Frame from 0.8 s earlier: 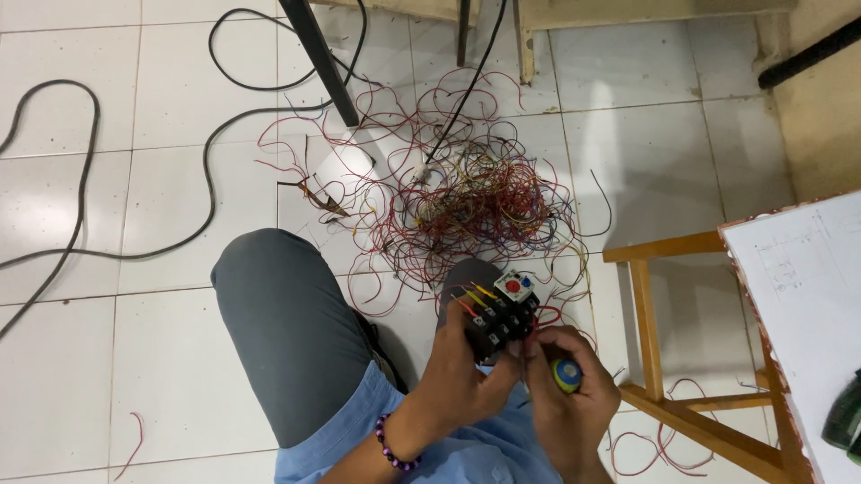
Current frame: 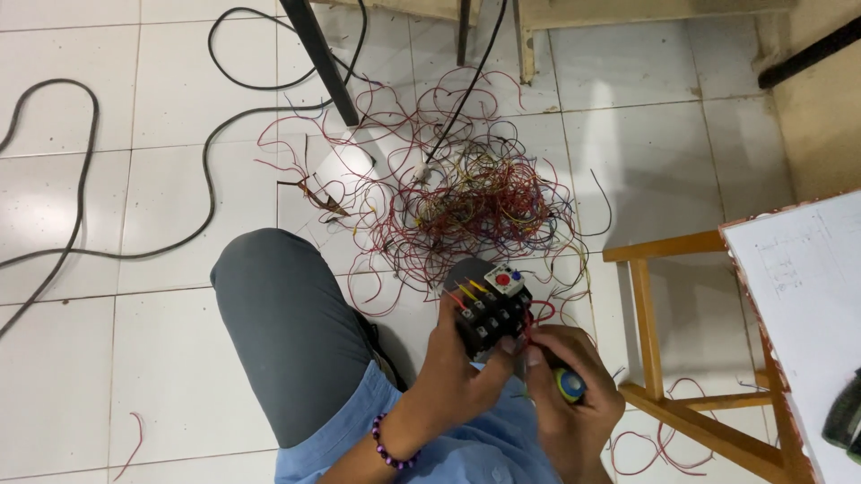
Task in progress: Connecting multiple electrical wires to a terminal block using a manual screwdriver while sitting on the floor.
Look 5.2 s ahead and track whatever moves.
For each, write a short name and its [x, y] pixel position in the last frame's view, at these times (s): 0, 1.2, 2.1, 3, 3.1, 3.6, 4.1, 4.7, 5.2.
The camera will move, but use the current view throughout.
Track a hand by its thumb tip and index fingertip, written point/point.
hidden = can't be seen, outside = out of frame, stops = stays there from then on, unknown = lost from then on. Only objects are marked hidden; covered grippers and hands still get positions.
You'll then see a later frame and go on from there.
black terminal block relay with wires: [491, 312] [496, 315] [500, 314] [507, 331] [509, 330] [506, 327] [503, 322] stops
green and blue screwdriver: [568, 383] [564, 381] [589, 392] [666, 298] [668, 293] [633, 273] [603, 275] [600, 263] [610, 269]
left hand: [507, 341]/[490, 305] [509, 350]/[496, 302] [523, 360]/[502, 302] [532, 379]/[511, 318] [533, 379]/[513, 315] [529, 375]/[508, 311] [524, 363]/[511, 307] [522, 358]/[511, 296] [523, 360]/[508, 304]
right hand: [534, 350]/[529, 341] [533, 349]/[530, 345] [565, 357]/[563, 348] [679, 283]/[691, 252] [677, 273]/[688, 244] [663, 265]/[626, 211] [623, 280]/[586, 216] [608, 273]/[589, 208] [590, 280]/[602, 233]

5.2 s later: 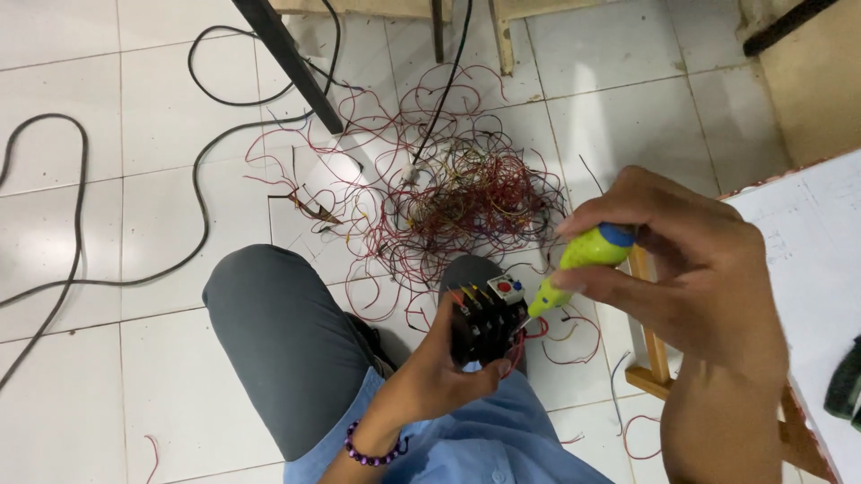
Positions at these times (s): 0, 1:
green and blue screwdriver: [579, 266] [570, 284]
right hand: [559, 280]/[567, 230] [573, 305]/[560, 234]

